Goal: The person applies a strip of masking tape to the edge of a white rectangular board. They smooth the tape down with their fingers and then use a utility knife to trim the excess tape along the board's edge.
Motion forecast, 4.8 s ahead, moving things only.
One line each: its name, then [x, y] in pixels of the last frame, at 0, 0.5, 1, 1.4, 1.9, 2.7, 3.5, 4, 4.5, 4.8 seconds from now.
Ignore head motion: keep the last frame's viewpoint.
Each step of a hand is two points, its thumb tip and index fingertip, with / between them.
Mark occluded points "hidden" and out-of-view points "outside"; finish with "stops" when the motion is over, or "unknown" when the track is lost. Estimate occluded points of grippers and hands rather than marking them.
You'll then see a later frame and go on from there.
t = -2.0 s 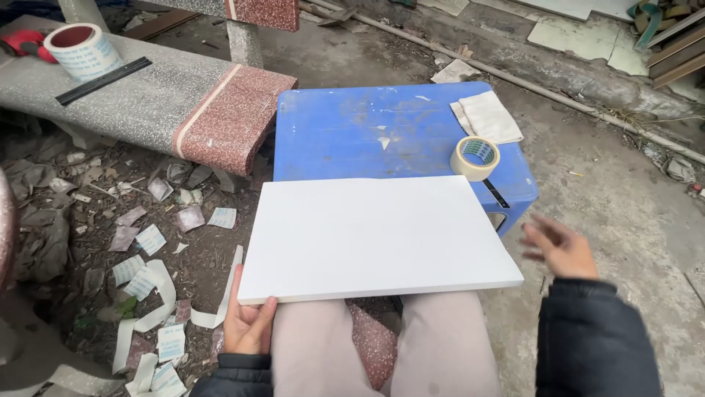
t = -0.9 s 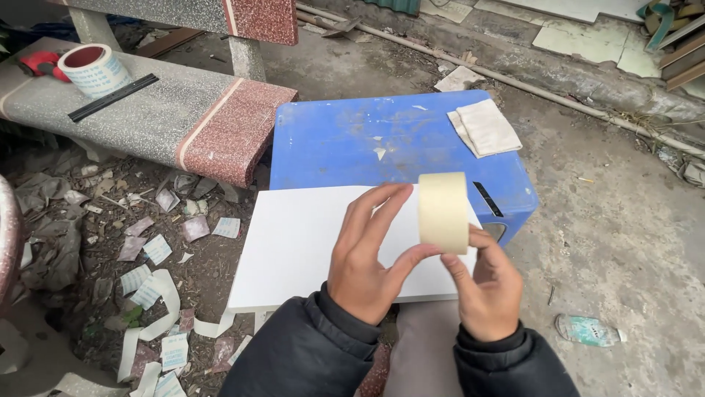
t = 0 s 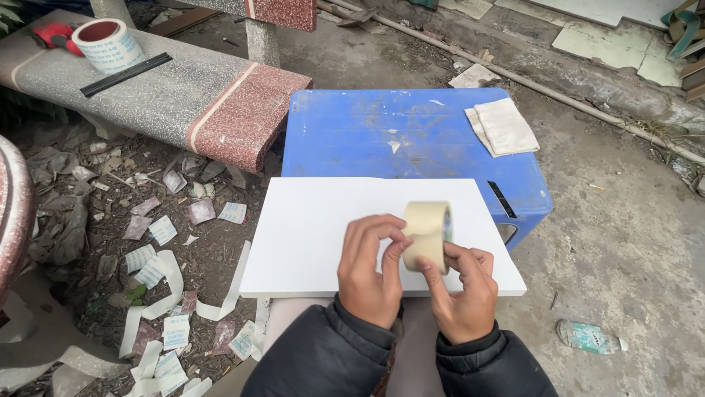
roll of cream masking tape: [427, 236] [416, 267] [448, 291] [463, 275] [504, 271] [484, 251] [588, 195] [601, 185] [591, 213] [572, 226]
strip of masking tape: hidden hidden [330, 259] [293, 269] [299, 276] [288, 264] hidden hidden hidden hidden
left hand: [397, 235]/[403, 238] [402, 255]/[394, 242] [241, 219]/[232, 222] [156, 247]/[144, 258] [125, 265]/[119, 264] [111, 267]/[111, 268] [534, 255]/[498, 157] [544, 221]/[551, 207] [545, 221]/[551, 215] [549, 223]/[548, 226]
right hand: [424, 264]/[436, 249] [409, 275]/[418, 261] [420, 279]/[442, 289] [441, 267]/[477, 278] [487, 268]/[507, 272] [473, 257]/[485, 256] [531, 231]/[592, 228] [565, 217]/[586, 212] [557, 217]/[589, 225] [563, 213]/[578, 235]

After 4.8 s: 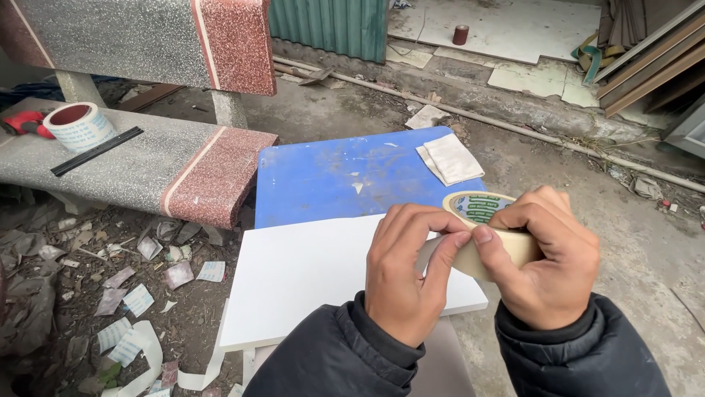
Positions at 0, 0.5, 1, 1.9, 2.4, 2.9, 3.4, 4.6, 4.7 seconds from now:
roll of cream masking tape: [484, 232] [476, 237] [468, 228] [471, 202] stops
strip of masking tape: hidden hidden hidden [347, 303] [392, 342] [433, 365] [435, 386] [484, 262] [456, 298]
left hand: [460, 231]/[462, 234] [451, 229]/[454, 233] [432, 223]/[439, 225] [398, 208]/[409, 152] [441, 344]/[454, 199] [386, 289]/[386, 211] [371, 283]/[347, 208] [331, 342]/[350, 309] [288, 366]/[311, 350]
right hand: [476, 222]/[493, 239] [476, 223]/[485, 236] [483, 220]/[479, 221] [488, 167]/[448, 144] [484, 239]/[488, 235] [571, 253]/[573, 242] [535, 276]/[535, 272] unknown

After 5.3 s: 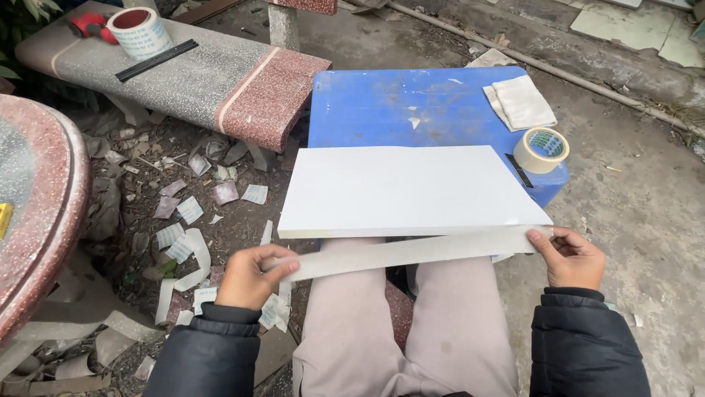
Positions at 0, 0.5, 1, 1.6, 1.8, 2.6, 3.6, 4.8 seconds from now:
strip of masking tape: [408, 251] [409, 241] [412, 242] [414, 240] [412, 240] [421, 241] stops
left hand: [297, 267]/[298, 259] [285, 239]/[281, 235] [286, 239]/[278, 233] [294, 240]/[288, 241] [298, 238]/[289, 241] [302, 239]/[295, 238] stops
right hand: [532, 233]/[542, 229] [533, 232]/[540, 231] [539, 228]/[541, 231] [548, 228]/[551, 226] [546, 226]/[552, 228] [557, 222]/[558, 227] stops

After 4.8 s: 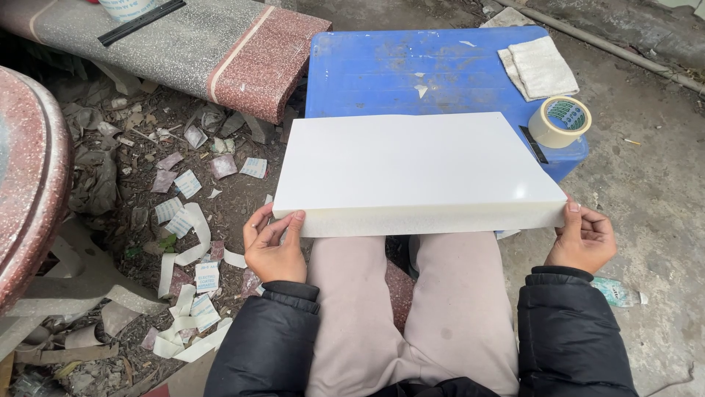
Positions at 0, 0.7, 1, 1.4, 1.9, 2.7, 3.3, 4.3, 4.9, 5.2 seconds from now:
left hand: [300, 214]/[293, 216] [300, 214]/[293, 215] [299, 215]/[293, 216] [299, 215]/[293, 216] [299, 215]/[294, 215] [300, 213]/[292, 213] [296, 214]/[291, 214] [287, 214]/[289, 209] [323, 212]/[323, 211] [326, 210]/[326, 210]

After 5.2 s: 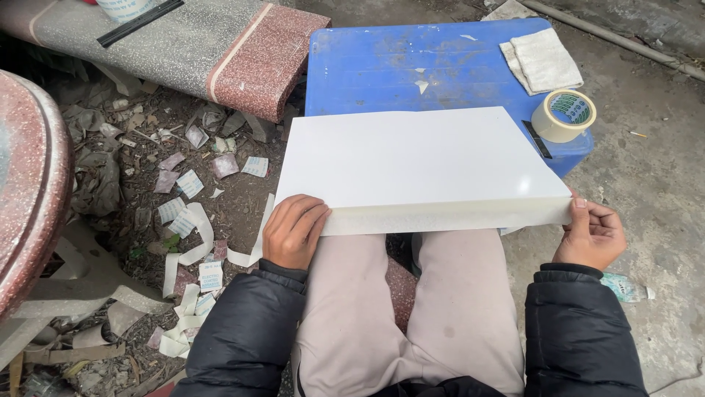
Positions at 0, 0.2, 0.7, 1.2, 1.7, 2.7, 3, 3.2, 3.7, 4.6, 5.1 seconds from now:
white rectangular board: [411, 157] [410, 157] [411, 157] [412, 157] [411, 157] [410, 154] [410, 154] [411, 155] [382, 149] [386, 146] [394, 167]
strip of masking tape: [430, 217] [428, 218] [429, 217] [431, 218] [432, 218] [431, 215] [431, 216] [434, 216] [462, 209] [408, 201] [420, 228]
left hand: [325, 209]/[325, 209] [322, 210]/[323, 209] [326, 210]/[326, 209] [346, 209]/[346, 207] [341, 208]/[340, 205] [341, 210]/[342, 206] [335, 209]/[336, 205] [330, 215]/[332, 208] [295, 231]/[282, 234] [283, 222]/[276, 219] [267, 242]/[259, 240]
right hand: [579, 202]/[581, 204] [580, 203]/[581, 204] [584, 201]/[585, 206] [584, 203]/[585, 208] [587, 205]/[588, 211] [583, 196]/[585, 204] [583, 201]/[583, 208] [582, 208]/[583, 211] [628, 198]/[633, 204] [545, 166]/[549, 168] [584, 197]/[591, 205]

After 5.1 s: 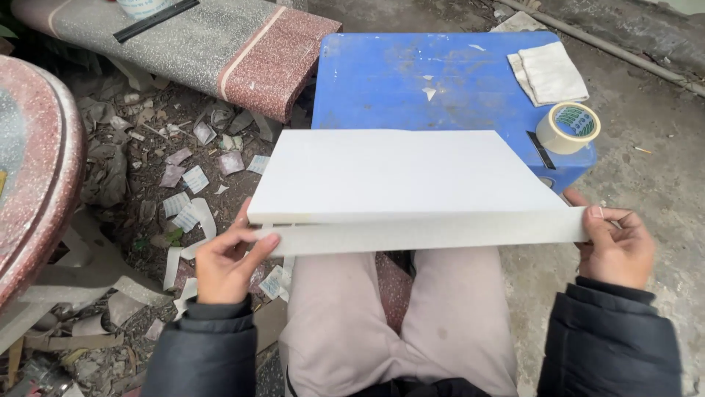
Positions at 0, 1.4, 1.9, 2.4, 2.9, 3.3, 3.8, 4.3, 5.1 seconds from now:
left hand: [273, 240]/[265, 237] [283, 225]/[280, 230] [287, 224]/[285, 232] [288, 222]/[286, 230] [290, 222]/[287, 230] [292, 221]/[288, 227] [292, 218]/[274, 218] [300, 217]/[302, 216] [311, 216]/[312, 217]

